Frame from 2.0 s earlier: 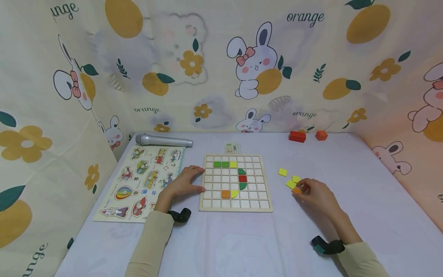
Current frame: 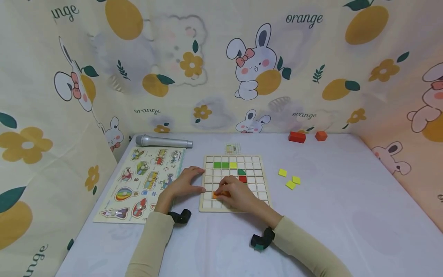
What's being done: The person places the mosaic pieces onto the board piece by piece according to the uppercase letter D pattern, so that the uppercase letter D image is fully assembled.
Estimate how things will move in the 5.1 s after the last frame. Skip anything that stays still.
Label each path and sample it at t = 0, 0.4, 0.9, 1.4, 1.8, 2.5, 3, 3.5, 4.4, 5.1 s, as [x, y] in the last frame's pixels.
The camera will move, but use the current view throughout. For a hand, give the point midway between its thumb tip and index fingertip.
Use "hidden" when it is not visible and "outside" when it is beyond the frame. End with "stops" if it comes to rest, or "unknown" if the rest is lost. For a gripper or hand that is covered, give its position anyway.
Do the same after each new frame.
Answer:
yellow square tile: [282, 172] [282, 172] [282, 172] [282, 172] [282, 172] [269, 171] [233, 180] [216, 186] stops
right hand: [220, 197] [221, 194] [250, 174] [278, 169] [284, 173] [273, 171] [237, 180] [220, 187] [227, 182] [270, 173]

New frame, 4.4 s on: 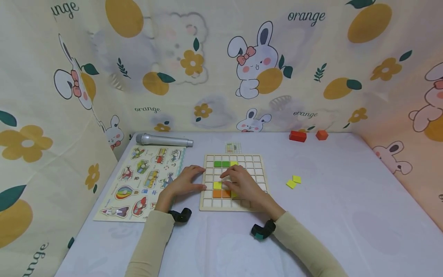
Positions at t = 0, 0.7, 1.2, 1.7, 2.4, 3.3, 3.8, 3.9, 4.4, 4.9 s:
yellow square tile: [291, 184] [291, 184] [291, 184] [291, 183] [273, 180] [218, 178] stops
right hand: [227, 181] [271, 172] [293, 179] [293, 183] [276, 181] [222, 178] [221, 178] [221, 178] [239, 172] [272, 170]

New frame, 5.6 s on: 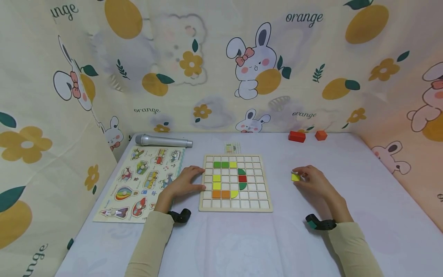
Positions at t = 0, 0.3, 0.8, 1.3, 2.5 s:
yellow square tile: [295, 177] [294, 177] [264, 173] [230, 172] [217, 170]
right hand: [297, 177] [297, 178] [267, 174] [234, 172] [221, 171]

